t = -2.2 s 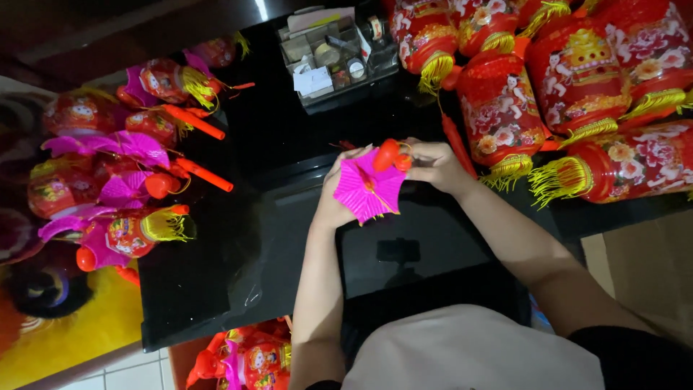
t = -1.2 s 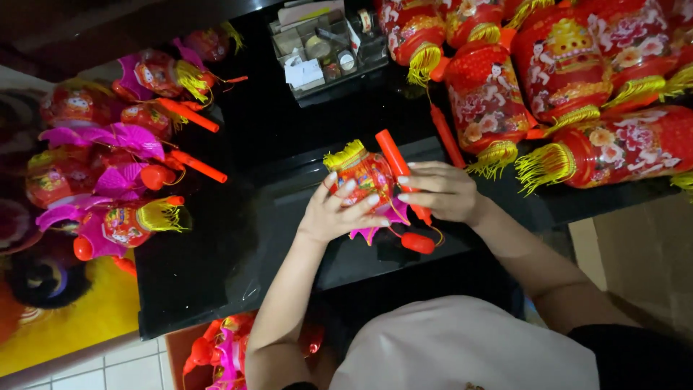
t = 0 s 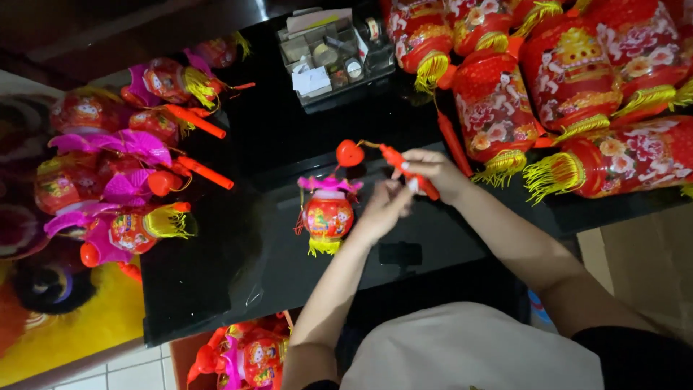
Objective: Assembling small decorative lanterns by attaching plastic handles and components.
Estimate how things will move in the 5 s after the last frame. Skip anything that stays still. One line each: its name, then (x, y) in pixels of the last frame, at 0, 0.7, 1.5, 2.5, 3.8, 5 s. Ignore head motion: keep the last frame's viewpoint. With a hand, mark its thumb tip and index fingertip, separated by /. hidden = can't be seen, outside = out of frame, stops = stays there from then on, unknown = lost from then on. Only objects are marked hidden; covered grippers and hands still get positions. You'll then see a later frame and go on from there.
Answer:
small red lantern with pink canopy: (328, 214) (314, 203) (304, 206) stops
red plastic handle tube: (414, 175) (396, 179) (388, 162) (393, 166) (388, 172) (366, 142)
left hand: (417, 183)/(411, 190) (377, 166)/(380, 152) (362, 158)/(361, 146) (364, 160)/(366, 149) (362, 158)/(364, 149) (345, 150)/(358, 150)
right hand: (403, 165)/(396, 163) (398, 169)/(395, 192) (402, 164)/(406, 175) (402, 169)/(408, 177) (396, 171)/(399, 176) (368, 126)/(364, 129)

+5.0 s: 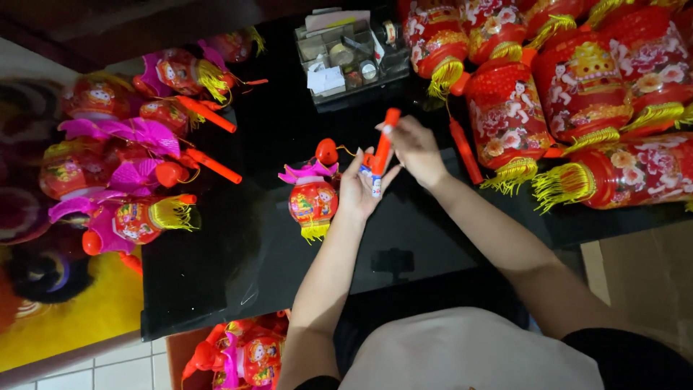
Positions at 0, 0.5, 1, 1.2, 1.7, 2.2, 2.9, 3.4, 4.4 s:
red plastic handle tube: (384, 141) (382, 167) (377, 176) (378, 177) (392, 154) (400, 146) (387, 169) (396, 172) (396, 167)
pair of blue and white batteries: (371, 180) (367, 179) (366, 174) (364, 176) (385, 160) (387, 141) (398, 147) stops
left hand: (361, 148)/(372, 149) (359, 149)/(368, 147) (357, 152)/(366, 148) (352, 150)/(363, 146) (344, 150)/(353, 148) (375, 150)/(380, 150) (366, 150)/(372, 152) (371, 158)/(372, 152) (377, 162)/(370, 149)
right hand: (387, 125)/(383, 128) (372, 184)/(374, 155) (372, 187)/(372, 169) (375, 190)/(378, 172) (390, 166)/(396, 152) (397, 152)/(399, 142) (397, 182)/(397, 183) (403, 176)/(402, 174) (410, 170)/(405, 174)

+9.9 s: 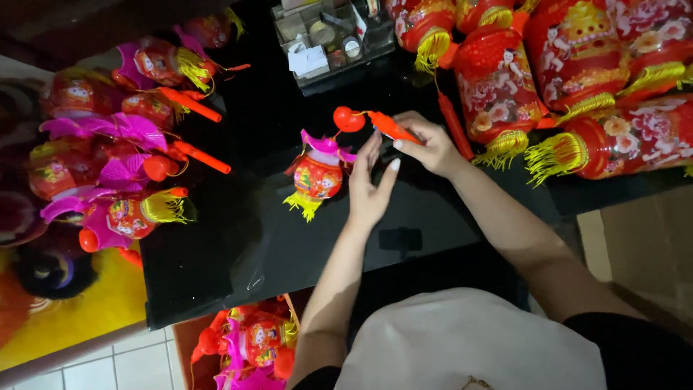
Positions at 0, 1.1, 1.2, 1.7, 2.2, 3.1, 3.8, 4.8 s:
small red lantern with pink canopy: (318, 177) (368, 183) (371, 185) (395, 200) (385, 203) (257, 348) outside outside
red plastic handle tube: (396, 131) (415, 168) (409, 173) (424, 168) (413, 173) (256, 292) (263, 330) (263, 330)
small red lantern with pink canopy and handle: (62, 171) (62, 171) (62, 171) (62, 171) (62, 171) hidden hidden (43, 169)
left hand: (397, 163)/(377, 135) (354, 179)/(359, 158) (359, 182)/(362, 163) (404, 229)/(380, 171) (373, 217)/(383, 202) (273, 346)/(236, 353) (234, 381)/outside (59, 199)/(41, 197)
right hand: (394, 144)/(389, 130) (418, 156)/(407, 161) (413, 162)/(404, 162) (411, 183)/(411, 164) (411, 192)/(404, 173) (272, 303)/(256, 288) (274, 340)/(258, 333) (342, 162)/(336, 146)

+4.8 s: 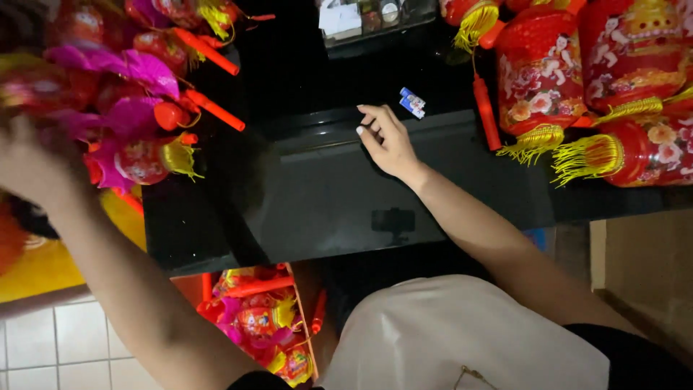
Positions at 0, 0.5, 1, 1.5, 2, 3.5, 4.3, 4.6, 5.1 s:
small red lantern with pink canopy and handle: (38, 92) (30, 83) (371, 107) (402, 112) (367, 81) (356, 131) (367, 150) (361, 148) (362, 143)
left hand: (54, 128)/(35, 123) (18, 168)/(26, 174) (310, 139)/(319, 144) (398, 166)/(413, 162) (380, 135)/(352, 93) (329, 129)/(353, 123) (355, 152)/(371, 133) (349, 143)/(364, 129) (345, 137)/(360, 129)
right hand: (361, 129)/(358, 111) (357, 137)/(363, 106) (380, 214)/(433, 128) (421, 133)/(448, 76) (410, 92)/(394, 61) (435, 107)/(426, 95) (426, 118)/(411, 129) stops

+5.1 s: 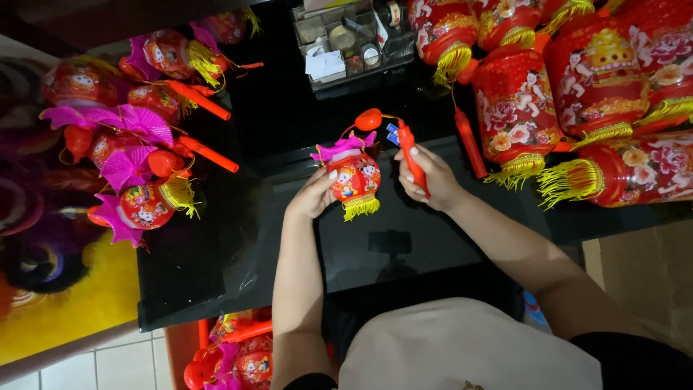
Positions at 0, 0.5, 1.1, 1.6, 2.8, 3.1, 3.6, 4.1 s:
small red lantern with pink canopy and handle: (354, 178) (358, 180) (354, 177) (370, 183) (314, 195) (304, 197) (297, 195) (290, 200)
left hand: (337, 172)/(351, 163) (344, 175)/(357, 163) (365, 206)/(359, 166) (364, 201)/(361, 166) (368, 205)/(330, 185) (396, 157)/(391, 149) (379, 153)/(381, 142) (366, 145)/(369, 135)
right hand: (411, 148)/(398, 158) (404, 153)/(400, 172) (401, 160)/(393, 164) (412, 187)/(400, 156) (398, 168)/(394, 175) (403, 165)/(395, 171) (393, 170)/(385, 153) (401, 165)/(399, 153)

